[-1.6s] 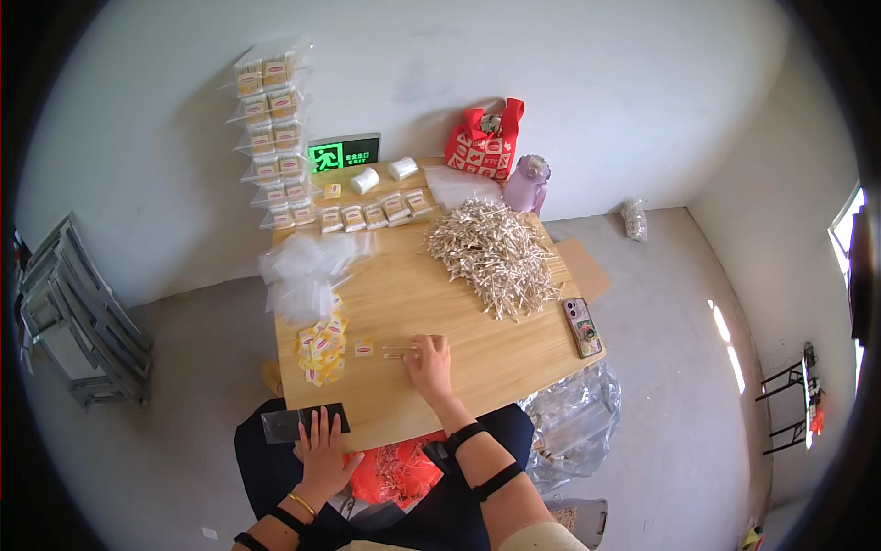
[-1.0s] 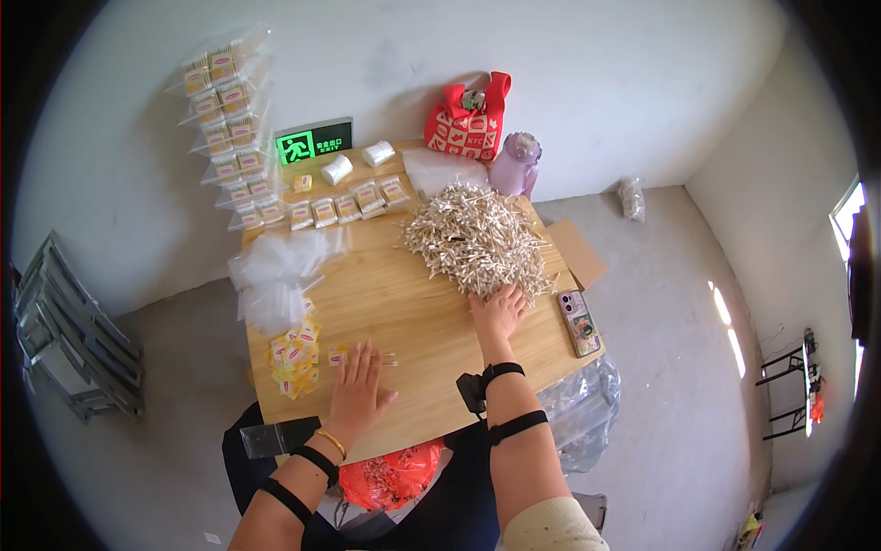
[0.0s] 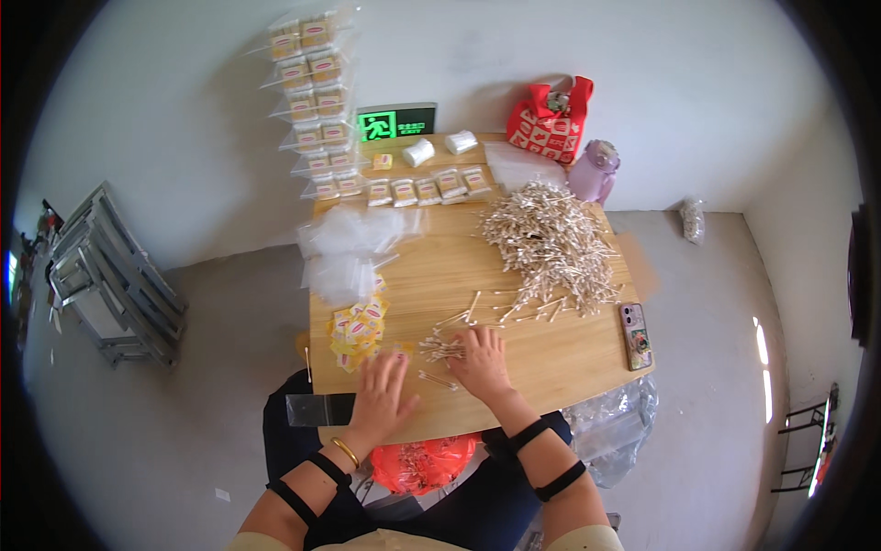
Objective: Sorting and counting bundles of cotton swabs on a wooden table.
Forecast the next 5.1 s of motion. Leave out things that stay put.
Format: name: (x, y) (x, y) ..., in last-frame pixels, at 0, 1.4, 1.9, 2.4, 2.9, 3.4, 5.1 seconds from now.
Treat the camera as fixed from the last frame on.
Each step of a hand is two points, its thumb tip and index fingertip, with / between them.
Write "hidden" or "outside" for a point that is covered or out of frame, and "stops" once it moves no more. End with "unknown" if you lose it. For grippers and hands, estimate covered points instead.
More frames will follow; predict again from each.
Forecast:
single cotton swab: hidden hidden (372, 367) (372, 367) (340, 351) (301, 329) hidden
left hand: (418, 401)/(409, 360) (347, 347)/(348, 348) (366, 361)/(367, 360) (362, 359)/(364, 359) (363, 364)/(364, 365) (297, 337)/(296, 336) (392, 389)/(394, 355)
right hand: (451, 359)/(460, 334) (441, 410)/(446, 410) unknown

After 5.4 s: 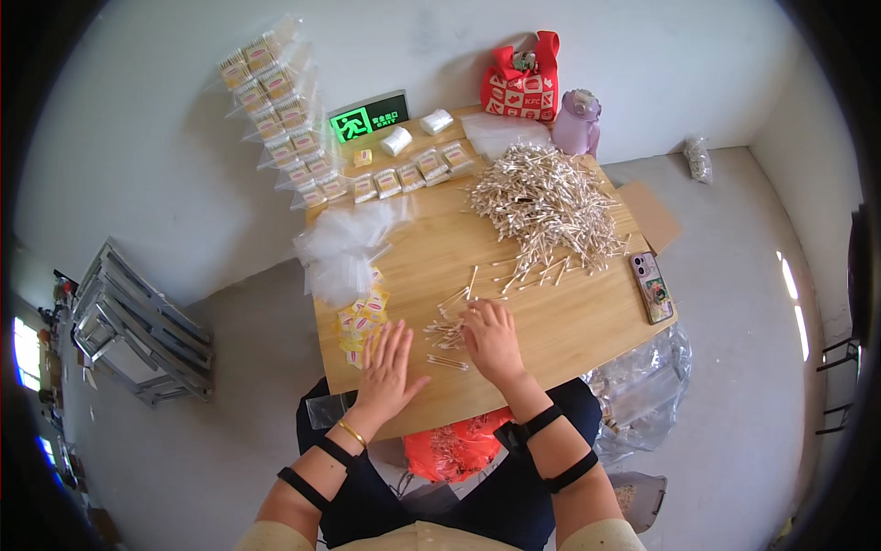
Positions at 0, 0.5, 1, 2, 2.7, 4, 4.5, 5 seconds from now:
small bunch of cotton swabs: (447, 335) (471, 329) (461, 351) (458, 343) (453, 343) (454, 344) (449, 343) (440, 346)
left hand: (425, 375)/(405, 328) (473, 352)/(457, 296) (452, 367)/(453, 345) (451, 357)/(439, 313) (453, 359)/(440, 318) (450, 369)/(439, 333) (430, 359)/(427, 356) (419, 377)/(416, 375)
right hand: (468, 329)/(463, 312) (488, 302)/(475, 286) (461, 327)/(462, 321) (496, 314)/(484, 296) (464, 322)/(459, 318) (478, 330)/(474, 318) (484, 345)/(480, 336) (442, 378)/(455, 377)

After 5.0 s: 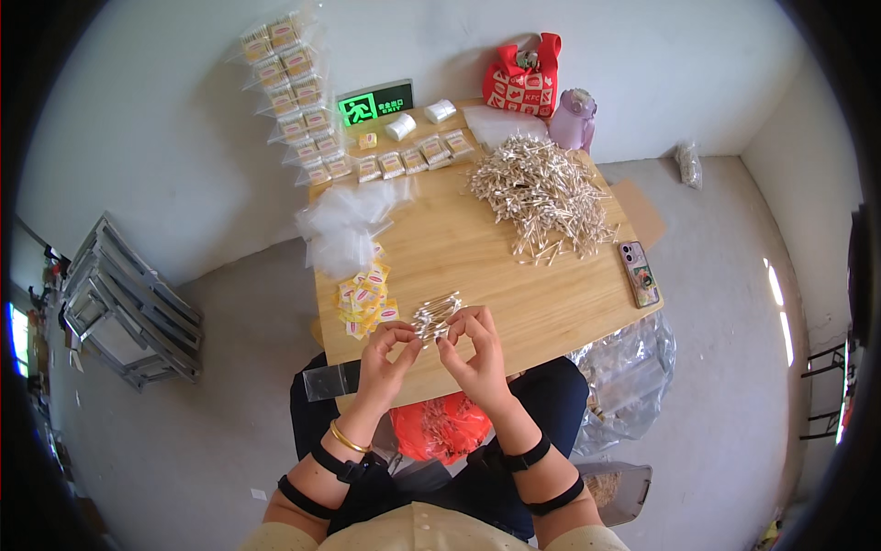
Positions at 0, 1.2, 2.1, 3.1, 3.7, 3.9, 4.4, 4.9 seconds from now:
single cotton swab: (429, 333) (387, 380) (447, 353) hidden hidden hidden hidden hidden
left hand: (419, 345)/(416, 344) (382, 392)/(389, 395) (438, 358)/(434, 353) (444, 346)/(437, 307) (451, 363)/(439, 317) (453, 343)/(438, 295) (446, 342)/(434, 289) (457, 334)/(442, 294)
right hand: (443, 344)/(455, 343) (431, 423)/(447, 418) (493, 360)/(490, 353) (464, 327)/(459, 301) (465, 329)/(460, 305) (471, 326)/(468, 300) (443, 303)/(440, 284) (463, 307)/(455, 290)

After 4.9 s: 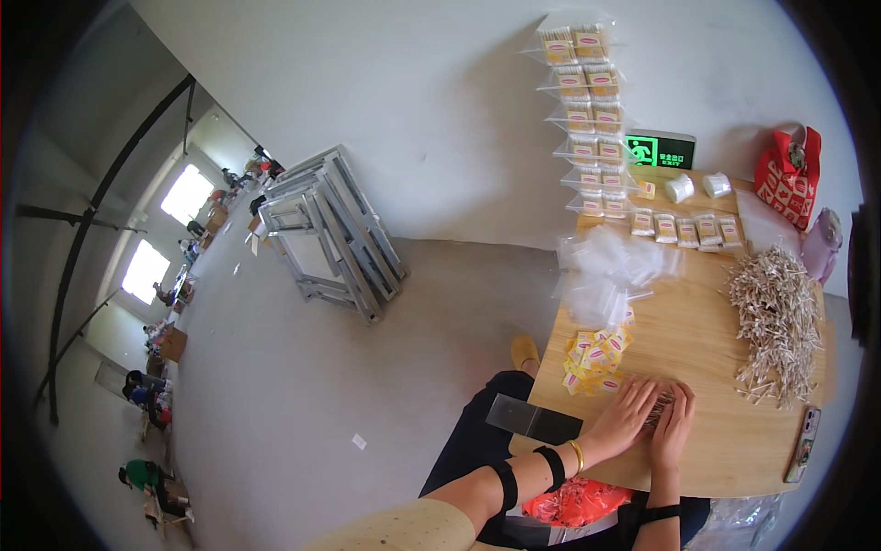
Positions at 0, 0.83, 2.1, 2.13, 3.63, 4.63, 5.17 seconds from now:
small bunch of cotton swabs: (658, 410) (649, 411) (640, 418) (639, 418) (647, 416) (651, 408) (651, 404)
left hand: (649, 429)/(661, 386) (651, 434)/(667, 395) (651, 428)/(662, 382) (650, 427)/(661, 383) (632, 452)/(650, 395) (647, 426)/(657, 370) (640, 444)/(650, 388)
right hand: (671, 407)/(672, 387) (660, 404)/(672, 379) (655, 407)/(664, 386) (651, 407)/(660, 385) (678, 414)/(687, 399) stops

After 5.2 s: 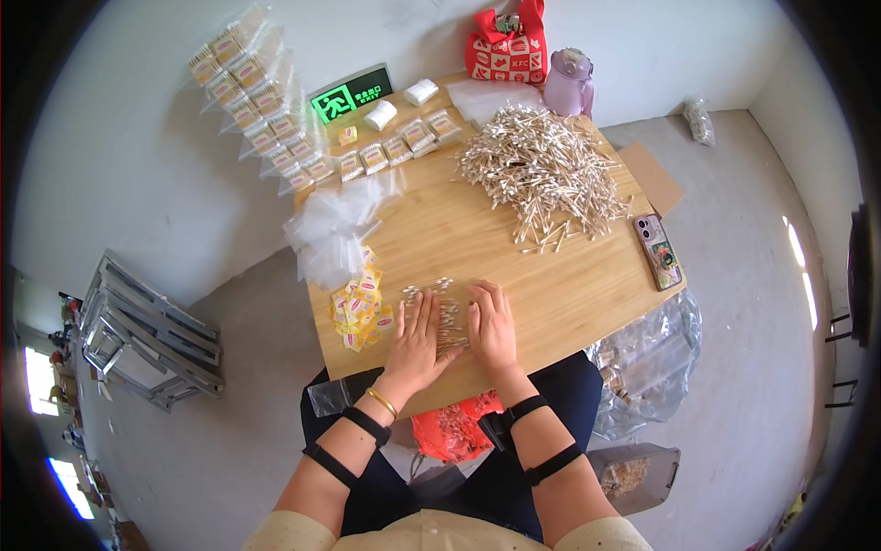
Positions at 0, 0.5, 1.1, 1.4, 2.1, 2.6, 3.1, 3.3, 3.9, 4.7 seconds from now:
right hand: (473, 305)/(473, 290) (472, 306)/(472, 290) (472, 306)/(473, 290) (472, 306)/(473, 290) (473, 305)/(474, 288) (485, 304)/(491, 278) (485, 305)/(488, 279) (467, 313)/(469, 284) (461, 290)/(466, 259) (511, 292)/(511, 269)

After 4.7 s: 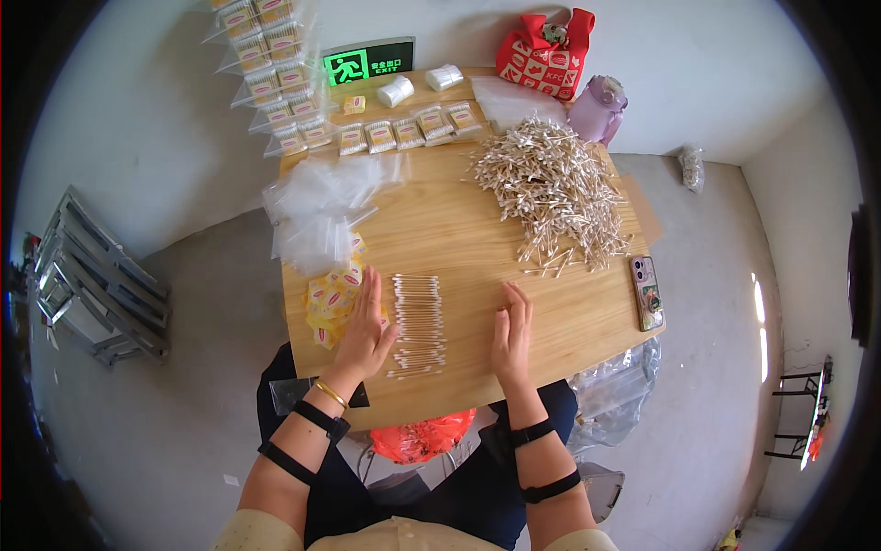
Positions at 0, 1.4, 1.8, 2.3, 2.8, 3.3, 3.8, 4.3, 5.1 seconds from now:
left hand: (401, 326)/(374, 271) (440, 302)/(420, 255) (442, 337)/(422, 282) (439, 321)/(415, 265) (369, 322)/(360, 281) (400, 299)/(377, 257) (383, 312)/(365, 263) unknown
right hand: (503, 310)/(506, 286) (480, 316)/(481, 297) (478, 315)/(479, 297) (478, 314)/(479, 296) (488, 312)/(485, 294) (455, 288)/(455, 262) (445, 299)/(447, 263) (422, 354)/(433, 314) (432, 326)/(432, 318)

